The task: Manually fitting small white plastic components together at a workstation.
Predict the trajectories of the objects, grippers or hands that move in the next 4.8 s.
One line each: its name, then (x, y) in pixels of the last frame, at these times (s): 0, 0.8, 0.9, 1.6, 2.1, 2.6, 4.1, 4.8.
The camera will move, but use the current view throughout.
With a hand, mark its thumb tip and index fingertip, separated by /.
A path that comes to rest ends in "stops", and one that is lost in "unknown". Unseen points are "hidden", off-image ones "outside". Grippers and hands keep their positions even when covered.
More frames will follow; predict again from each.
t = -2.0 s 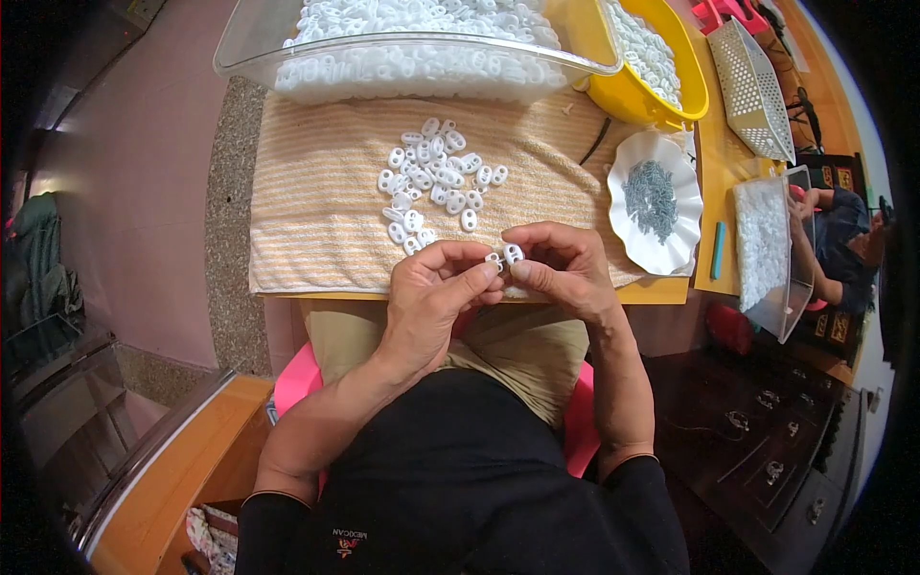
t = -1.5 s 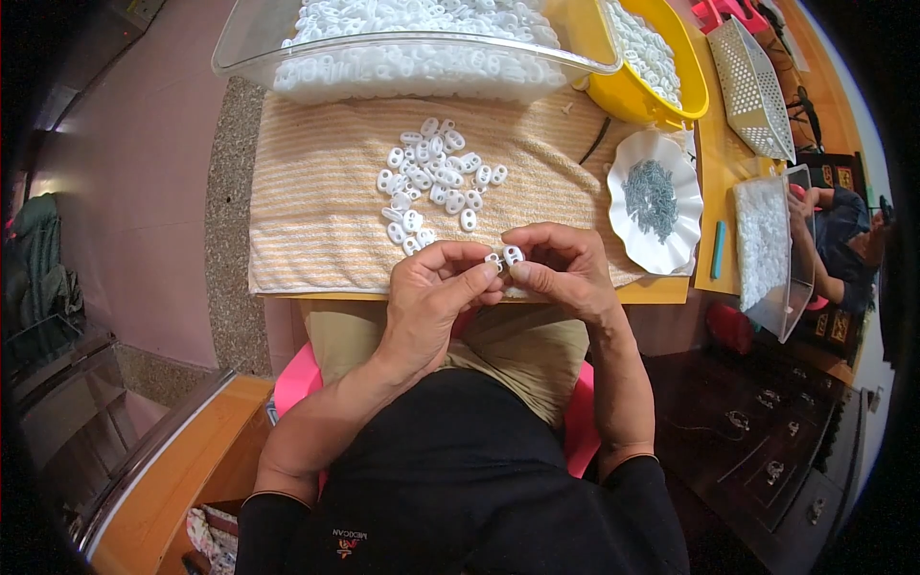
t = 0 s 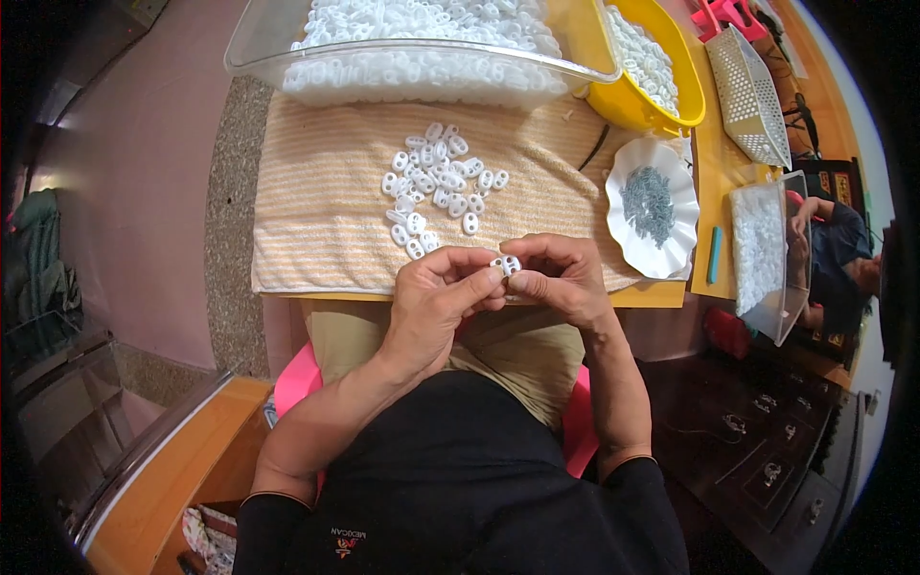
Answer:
white oval two-hole plastic housing: (510, 266) (514, 271) (513, 274) (512, 284) stops
small white plastic ring insert: (497, 266) (501, 271) (500, 274) (501, 282) (500, 286) (500, 281) hidden hidden
left hand: (493, 270)/(495, 259) (489, 276)/(496, 255) (491, 278)/(497, 258) (493, 291)/(492, 281) (493, 291)/(492, 284) (492, 284)/(492, 279) (487, 287)/(484, 289) (487, 283)/(489, 281)
right hand: (514, 280)/(503, 250) (519, 287)/(509, 255) (519, 288)/(510, 255) (513, 306)/(507, 268) (508, 306)/(507, 275) (506, 302)/(506, 269) (501, 308)/(504, 273) (501, 308)/(508, 269)

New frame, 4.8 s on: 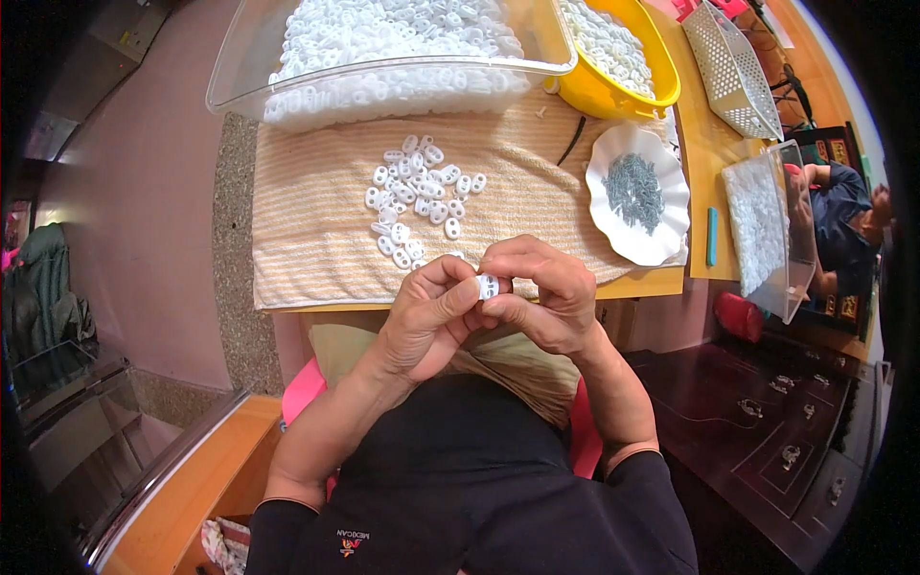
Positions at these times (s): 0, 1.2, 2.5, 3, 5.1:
left hand: (468, 284)/(472, 282) (465, 285)/(467, 293) (469, 274)/(476, 274) (474, 274)/(478, 282) (501, 292)/(491, 292)
right hand: (484, 307)/(487, 269) (480, 310)/(483, 274) (485, 294)/(489, 260) (484, 296)/(486, 264) (513, 224)/(513, 207)

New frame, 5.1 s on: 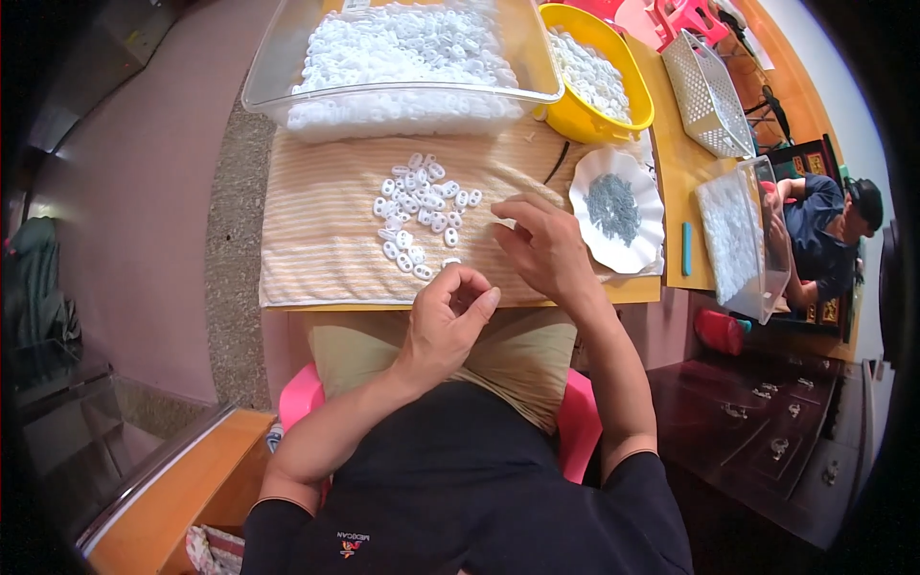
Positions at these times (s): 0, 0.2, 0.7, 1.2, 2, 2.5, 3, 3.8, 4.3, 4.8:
small white plastic ring insert: hidden hidden hidden (471, 263) (489, 288) (497, 299) stops
left hand: (494, 294)/(485, 295) (492, 291)/(484, 294) (484, 281)/(478, 282) (459, 261)/(473, 256) (482, 294)/(485, 283) (494, 303)/(499, 287) stops
right hand: (505, 234)/(505, 219) (481, 222)/(471, 211) (476, 214)/(470, 206) (484, 275)/(483, 259) (502, 298)/(501, 279) (599, 250)/(604, 235) (587, 249)/(604, 230) (588, 253)/(601, 241) (588, 254)/(598, 244) (591, 254)/(597, 249)

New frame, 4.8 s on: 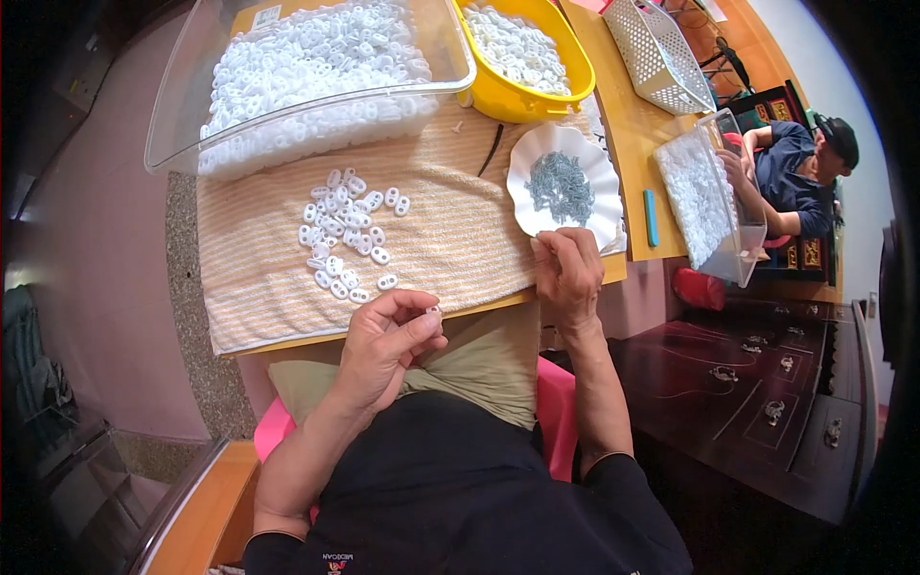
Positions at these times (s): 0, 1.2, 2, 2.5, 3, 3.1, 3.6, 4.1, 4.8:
small white plastic ring insert: (434, 309) (451, 319) hidden hidden hidden hidden hidden hidden hidden
tiny metal spring: (536, 239) (454, 313) hidden hidden hidden hidden hidden hidden hidden
left hand: (432, 315)/(434, 303) (445, 323)/(457, 331) (442, 316)/(443, 319) (433, 311)/(432, 316) (425, 313)/(425, 318) (425, 313)/(423, 318) (424, 313)/(416, 314) (430, 314)/(423, 314) (429, 310)/(432, 315)
right hand: (541, 243)/(547, 237) (461, 332)/(461, 319) (454, 315)/(453, 309) (446, 315)/(445, 309) (438, 319)/(441, 309) (437, 319)/(441, 309) (458, 310)/(460, 302) (544, 233)/(547, 232) (445, 313)/(440, 300)

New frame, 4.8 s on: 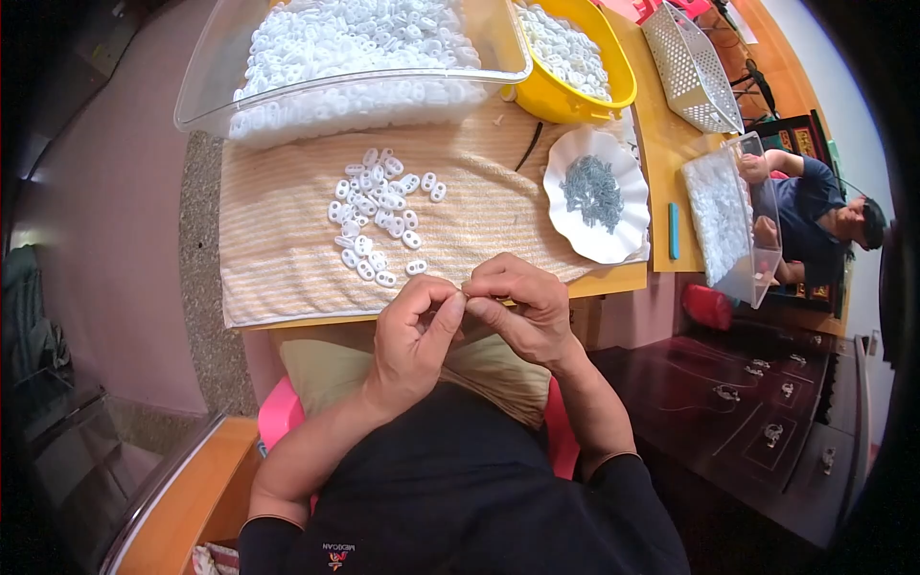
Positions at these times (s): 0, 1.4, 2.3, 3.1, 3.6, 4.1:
left hand: (460, 299)/(461, 304) (450, 290)/(455, 278) stops
right hand: (475, 304)/(472, 290) (474, 288)/(467, 283) stops

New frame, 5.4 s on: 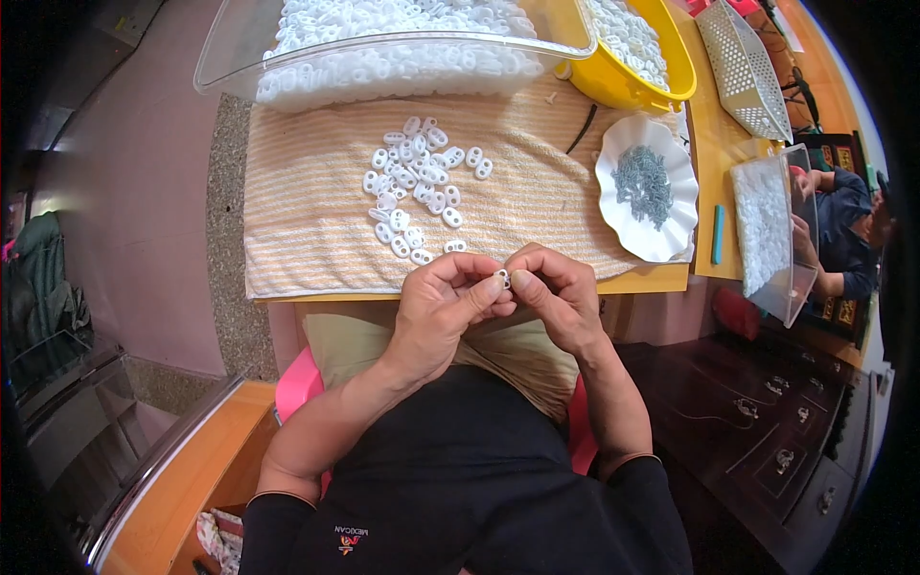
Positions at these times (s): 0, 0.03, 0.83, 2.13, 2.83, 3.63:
small white plastic ring insert: (503, 279) (503, 279) (499, 273) (489, 266) (486, 263) (480, 259)
left hand: (495, 277)/(497, 268) (494, 278)/(497, 268) (492, 275)/(496, 266) (479, 270)/(482, 258) (476, 267)/(477, 254) (471, 264)/(472, 253)
right hand: (516, 276)/(508, 281) (516, 276)/(508, 281) (514, 277)/(508, 265) (509, 242)/(506, 240) (464, 207)/(463, 187) (483, 205)/(478, 186)

